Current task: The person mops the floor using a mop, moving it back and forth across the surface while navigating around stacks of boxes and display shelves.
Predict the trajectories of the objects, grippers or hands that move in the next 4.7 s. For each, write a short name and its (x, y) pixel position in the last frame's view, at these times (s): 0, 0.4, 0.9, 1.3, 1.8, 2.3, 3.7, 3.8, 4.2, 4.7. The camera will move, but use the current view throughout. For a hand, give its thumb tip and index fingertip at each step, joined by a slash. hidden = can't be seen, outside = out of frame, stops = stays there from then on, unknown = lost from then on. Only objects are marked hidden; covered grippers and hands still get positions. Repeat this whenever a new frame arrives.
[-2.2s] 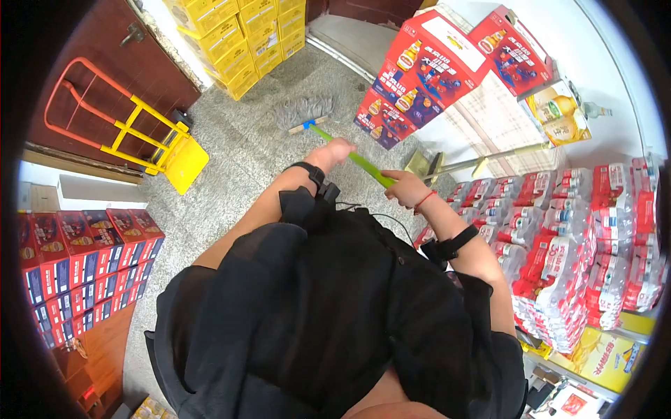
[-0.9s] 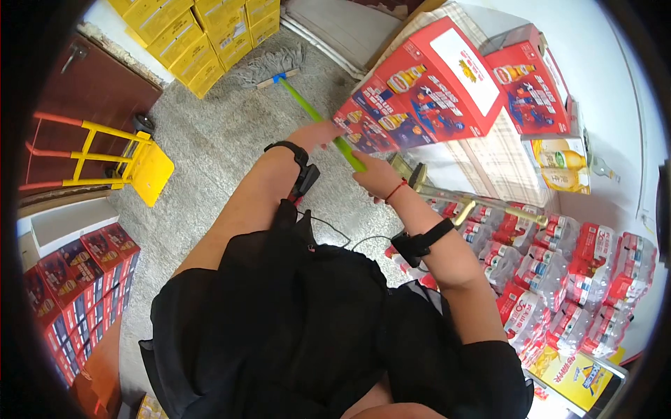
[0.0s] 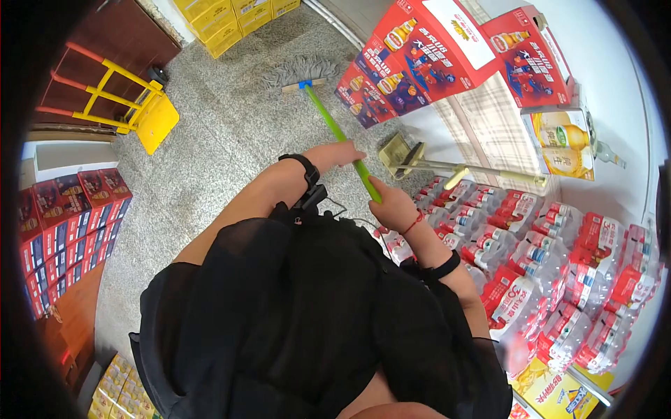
string mop with green handle: (326, 115) (319, 53) (326, 50) (341, 125) (342, 216) (268, 133) (223, 206) (215, 197) (201, 120) (250, 39)
left hand: (363, 158)/(350, 150) (342, 80)/(328, 74) (351, 83)/(338, 81) (373, 160)/(358, 152) (395, 240)/(371, 233) (317, 161)/(308, 161) (211, 307)/(212, 306) (202, 298)/(203, 296) (180, 186)/(181, 190) (243, 69)/(241, 76)
right hand: (374, 202)/(373, 180) (348, 104)/(348, 87) (358, 107)/(357, 90) (387, 206)/(383, 182) (415, 293)/(408, 270) (320, 204)/(317, 184) (233, 217)/(241, 218) (222, 212)/(233, 211) (197, 156)/(210, 160) (238, 62)/(244, 68)

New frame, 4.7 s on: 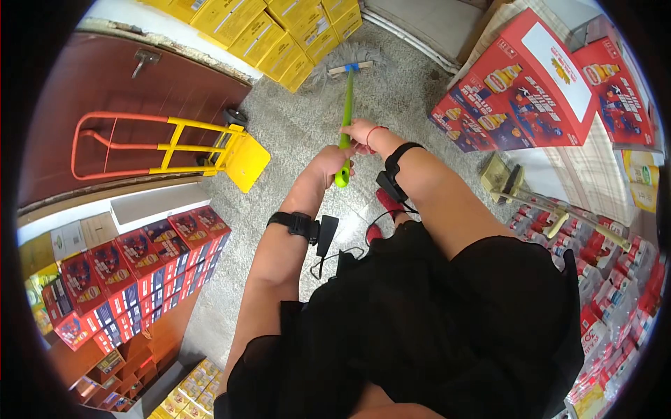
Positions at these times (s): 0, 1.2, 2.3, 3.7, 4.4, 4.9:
string mop with green handle: (348, 105) (329, 265) (376, 168) (399, 267) (364, 320) (364, 360)
left hand: (355, 151)/(353, 155) (315, 348)/(313, 340) (361, 247)/(355, 241) (368, 328)/(364, 319) (314, 370)/(313, 358) (304, 391)/(306, 381)
right hand: (341, 131)/(346, 133) (307, 325)/(317, 310) (348, 210)/(361, 207) (370, 279)/(379, 280) (321, 331)/(336, 329) (322, 356)/(334, 355)

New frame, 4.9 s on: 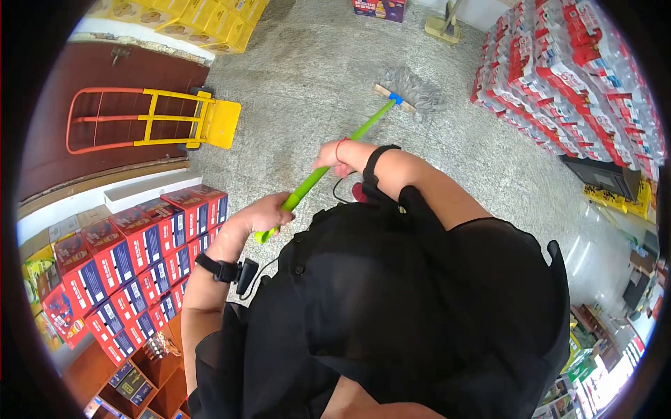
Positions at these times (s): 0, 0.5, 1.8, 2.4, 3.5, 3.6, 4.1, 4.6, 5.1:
string mop with green handle: (365, 128) (430, 93) (335, 200) (324, 70) (242, 122) (244, 112) (259, 23) outside (255, 44)
left hand: (293, 218)/(295, 206) (401, 150)/(392, 148) (298, 298)/(299, 286) (301, 132)/(302, 130) (232, 205)/(236, 203) (231, 192)/(234, 192) (241, 61)/(241, 65) (256, 20)/(256, 25) (233, 112)/(239, 112)
right hand: (313, 167)/(333, 170) (396, 108)/(409, 117) (301, 238)/(317, 237) (309, 97)/(327, 103) (243, 171)/(260, 167) (244, 163)/(260, 159) (254, 58)/(267, 65) (261, 21)/(270, 27) (243, 97)/(262, 102)

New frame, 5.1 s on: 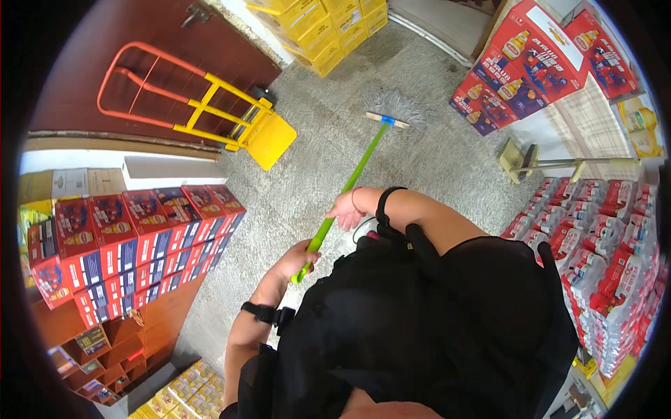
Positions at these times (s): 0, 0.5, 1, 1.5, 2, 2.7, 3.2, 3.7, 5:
string mop with green handle: (364, 160) (367, 144) (392, 47) (386, 76) (368, 192) (333, 123) (332, 110) (366, 168) (330, 128)
left hand: (320, 256)/(322, 249) (332, 234)/(332, 229) (391, 78)/(388, 81) (383, 137)/(379, 139) (372, 298)/(369, 289) (354, 186)/(355, 189) (360, 139)/(365, 143) (405, 179)/(410, 187) (379, 129)/(377, 138)
right hand: (327, 219)/(341, 225) (336, 198)/(341, 202) (375, 72)/(378, 80) (369, 121)/(374, 126) (357, 256)/(368, 257) (344, 172)/(344, 165) (359, 135)/(358, 143) (436, 216)/(427, 207) (415, 162)/(406, 140)

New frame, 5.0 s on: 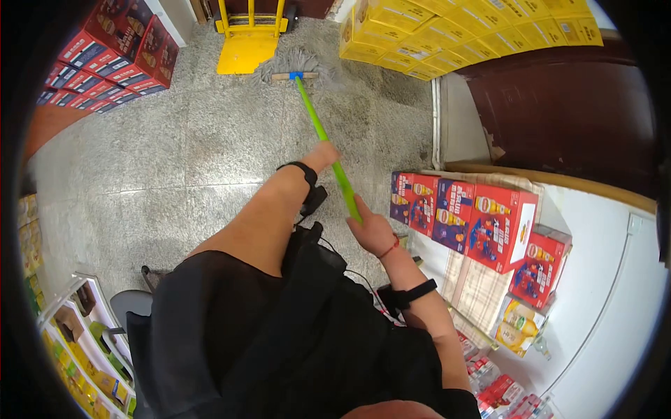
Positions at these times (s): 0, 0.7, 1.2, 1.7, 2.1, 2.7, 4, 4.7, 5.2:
string mop with green handle: (313, 115) (275, 150) (232, 232) (183, 160) (160, 102) (159, 153) (77, 152) (98, 169) (128, 194)
left hand: (341, 155)/(332, 157) (318, 182)/(308, 192) (287, 237)/(279, 246) (236, 173)/(232, 185) (204, 111)/(201, 120) (221, 164)/(219, 175) (105, 135)/(106, 147) (137, 142)/(142, 156) (174, 157)/(178, 165)
right hand: (351, 221)/(360, 196) (333, 264)/(336, 234) (313, 326)/(308, 303) (246, 251)/(243, 221) (191, 157)/(196, 129) (224, 231)/(215, 199) (92, 159)/(92, 144) (138, 165)/(130, 149) (180, 161)/(163, 149)

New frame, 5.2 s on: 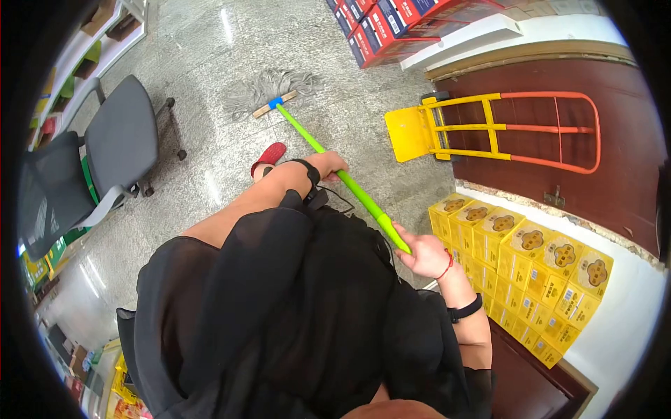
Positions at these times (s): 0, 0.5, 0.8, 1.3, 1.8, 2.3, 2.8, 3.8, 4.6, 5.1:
string mop with green handle: (306, 135) (247, 86) (201, 55) (200, 48) (262, 112) (313, 145) (295, 37) (284, 71) (303, 26) outside
left hand: (348, 169)/(341, 175) (285, 109)/(281, 117) (228, 74)/(226, 80) (231, 72)/(227, 78) (303, 152)/(295, 159) (344, 201)/(332, 201) (318, 78)/(310, 85) (314, 134)/(303, 140) (326, 78)/(316, 80) outside/(313, 2)
right hand: (400, 253)/(398, 223) (331, 161)/(324, 133) (254, 89)/(251, 72) (259, 79)/(257, 63) (340, 231)/(342, 199) (361, 295)/(370, 270) (329, 119)/(337, 96) (305, 189)/(321, 164) (316, 97)/(330, 81) outside

